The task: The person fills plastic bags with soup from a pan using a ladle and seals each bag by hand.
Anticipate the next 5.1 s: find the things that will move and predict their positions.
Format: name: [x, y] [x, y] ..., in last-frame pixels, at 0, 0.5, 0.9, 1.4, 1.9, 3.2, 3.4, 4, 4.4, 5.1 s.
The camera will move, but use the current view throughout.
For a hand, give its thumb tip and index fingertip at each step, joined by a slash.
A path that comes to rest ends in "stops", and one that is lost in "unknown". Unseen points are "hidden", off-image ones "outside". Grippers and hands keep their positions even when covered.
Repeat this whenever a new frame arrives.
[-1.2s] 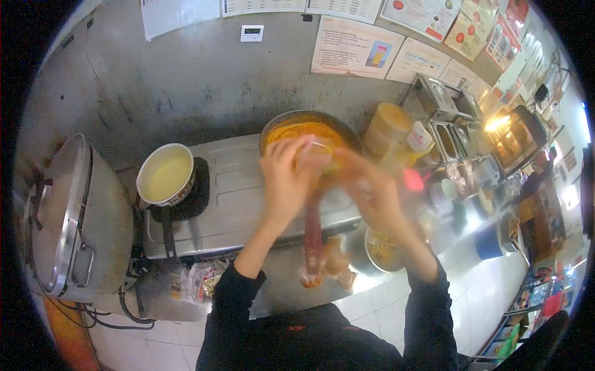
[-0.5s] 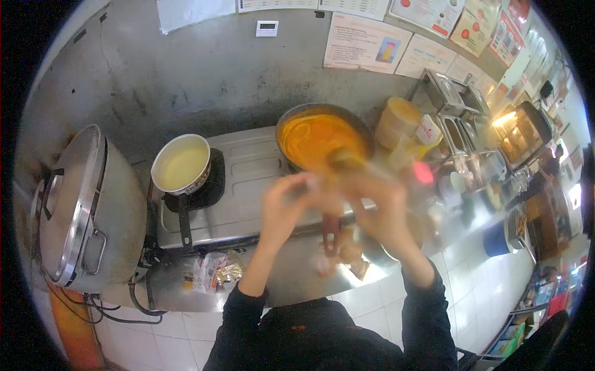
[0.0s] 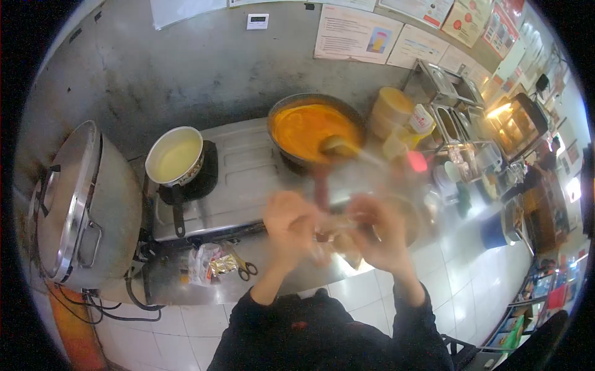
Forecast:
bunch of plastic bags with orange sauce: [331, 225] [385, 259] [391, 269] [328, 265] [334, 283] [328, 270] [323, 275] [329, 273] [320, 275] [329, 270]
left hand: [315, 218]/[315, 215] [386, 253]/[390, 253] [389, 260]/[389, 259] [340, 264]/[338, 262] [329, 280]/[328, 279] [327, 277]/[328, 275] [318, 281]/[321, 280] [323, 272]/[327, 270] [311, 277]/[316, 276] [318, 274]/[321, 271]
right hand: [352, 226]/[354, 202] [395, 258]/[398, 252] [402, 270]/[405, 267] [389, 264]/[389, 263] [365, 260]/[366, 261] [347, 245]/[344, 241] [346, 236]/[345, 232] [342, 273]/[338, 271] [324, 240]/[325, 234] [336, 270]/[334, 266]

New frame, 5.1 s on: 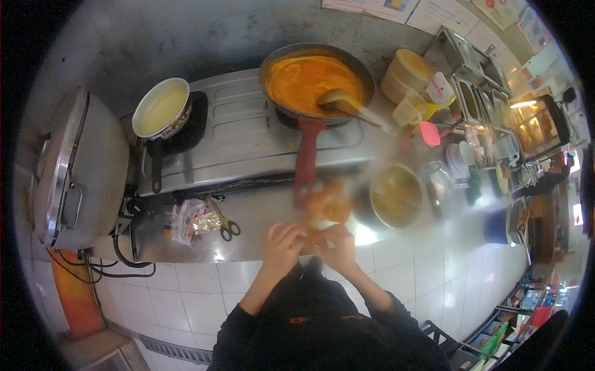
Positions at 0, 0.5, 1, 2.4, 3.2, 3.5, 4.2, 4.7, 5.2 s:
bunch of plastic bags with orange sauce: [311, 241] [303, 247] [306, 240] [288, 232] [292, 234] [286, 238] [275, 242] [279, 248] [279, 249]
left hand: [299, 244]/[302, 241] [293, 252]/[295, 251] [295, 251]/[298, 249] [278, 241]/[280, 235] [280, 247]/[282, 242] [275, 249]/[274, 246] [255, 252]/[257, 248] [256, 255]/[258, 250] [260, 258]/[260, 252]
right hand: [319, 242]/[317, 238] [346, 203]/[348, 189] [345, 215]/[346, 210] [348, 193]/[346, 189] [340, 197]/[339, 191] [341, 191]/[340, 185] [349, 203]/[347, 202] [327, 194]/[329, 194] [322, 190]/[322, 190]

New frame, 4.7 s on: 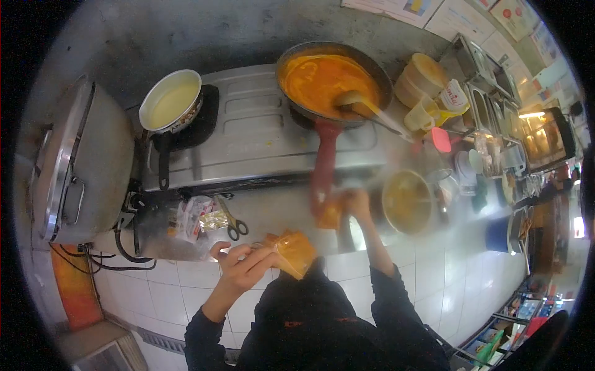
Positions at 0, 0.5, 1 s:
bunch of plastic bags with orange sauce: [294, 253] [293, 254] [311, 260]
left hand: [269, 259]/[272, 255] [272, 262]/[273, 257] [290, 267]/[294, 265]
right hand: [339, 197]/[340, 197] [334, 193]/[334, 193] [349, 217]/[348, 213]

